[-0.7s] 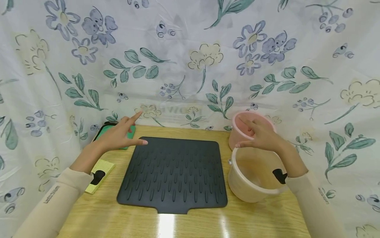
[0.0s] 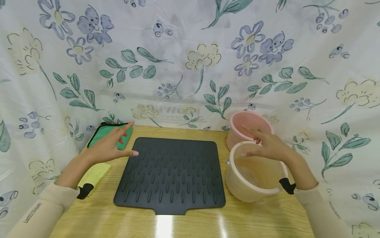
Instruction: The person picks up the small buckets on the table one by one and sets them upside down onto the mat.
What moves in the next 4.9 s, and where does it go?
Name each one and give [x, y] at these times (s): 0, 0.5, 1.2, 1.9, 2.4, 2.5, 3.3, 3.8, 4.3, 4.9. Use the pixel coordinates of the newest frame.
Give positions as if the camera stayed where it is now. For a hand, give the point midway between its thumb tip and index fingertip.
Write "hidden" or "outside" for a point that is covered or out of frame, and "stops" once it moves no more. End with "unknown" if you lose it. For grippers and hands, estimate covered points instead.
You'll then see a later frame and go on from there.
left hand: [131, 136] [126, 148] [120, 159] [119, 176] [119, 186] [119, 186] [118, 188] stops
right hand: [239, 140] [247, 144] [257, 150] [269, 156] [279, 161] [279, 162] [278, 165] [278, 167] [278, 169] [280, 173]

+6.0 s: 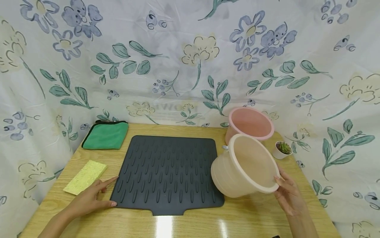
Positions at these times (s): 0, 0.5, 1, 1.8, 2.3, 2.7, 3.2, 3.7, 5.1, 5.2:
cream plastic bucket: [245, 166] [240, 164] [233, 163] [222, 161] [216, 161] [214, 160] [210, 159] [206, 158] [196, 153] [195, 153]
left hand: [113, 189] [113, 189] [113, 189] [113, 189] [114, 189] [116, 187] [120, 178] [125, 167] [146, 159] [147, 158]

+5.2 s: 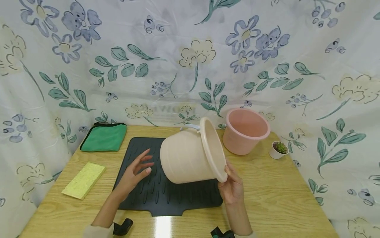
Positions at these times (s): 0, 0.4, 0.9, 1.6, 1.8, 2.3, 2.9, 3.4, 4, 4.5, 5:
cream plastic bucket: [194, 153] [191, 153] [187, 153] [182, 154] [180, 155] [177, 158] [176, 160] [179, 160] [179, 161] [171, 157] [161, 155]
left hand: [146, 159] [147, 158] [149, 156] [142, 146] [141, 144] [140, 145] [141, 150] [146, 154] [150, 154] [147, 156] [147, 159]
right hand: [220, 161] [217, 161] [212, 162] [206, 162] [204, 163] [201, 166] [200, 172] [201, 178] [201, 179] [198, 170] [210, 169]

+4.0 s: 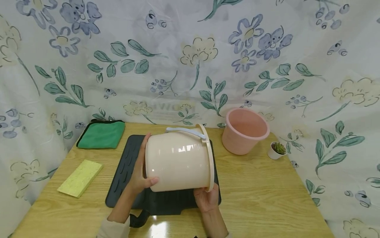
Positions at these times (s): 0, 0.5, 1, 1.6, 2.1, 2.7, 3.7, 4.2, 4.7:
cream plastic bucket: [179, 160] [172, 156] [161, 154] [153, 155] [147, 155] [139, 158] [135, 163] [138, 162] [140, 161]
left hand: [150, 153] [146, 155] [147, 158] [142, 160] [137, 160] [132, 163] [133, 162] [137, 154] [141, 151]
right hand: [201, 178] [197, 170] [209, 169] [217, 169] [222, 166] [227, 164] [234, 160] [238, 157] [240, 155]

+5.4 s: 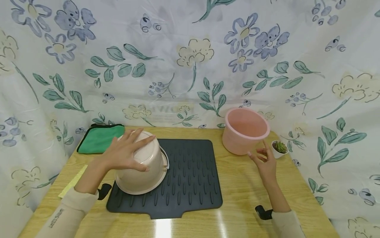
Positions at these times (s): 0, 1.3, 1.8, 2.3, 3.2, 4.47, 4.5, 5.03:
left hand: [148, 152] [140, 148] [128, 150] [116, 153] [112, 166] [124, 187] [125, 187] [131, 194]
right hand: [252, 145] [264, 135] [263, 134] [261, 133] [261, 133] [268, 140] [268, 140] [267, 145]

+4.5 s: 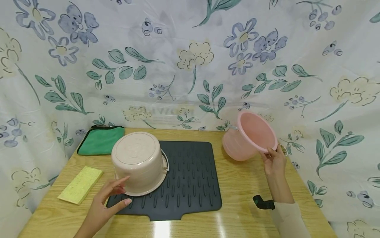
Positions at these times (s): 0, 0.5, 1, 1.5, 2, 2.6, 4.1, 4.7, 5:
pink plastic bucket: [249, 136] [248, 140] [246, 142] [243, 144] [242, 147] [240, 148] [233, 154] [230, 156] [229, 157]
left hand: [124, 188] [131, 195] [137, 199] [137, 201] [138, 205] stops
right hand: [267, 142] [266, 147] [266, 151] [265, 154] [263, 158] [263, 161] [255, 170] [253, 172] [252, 175]

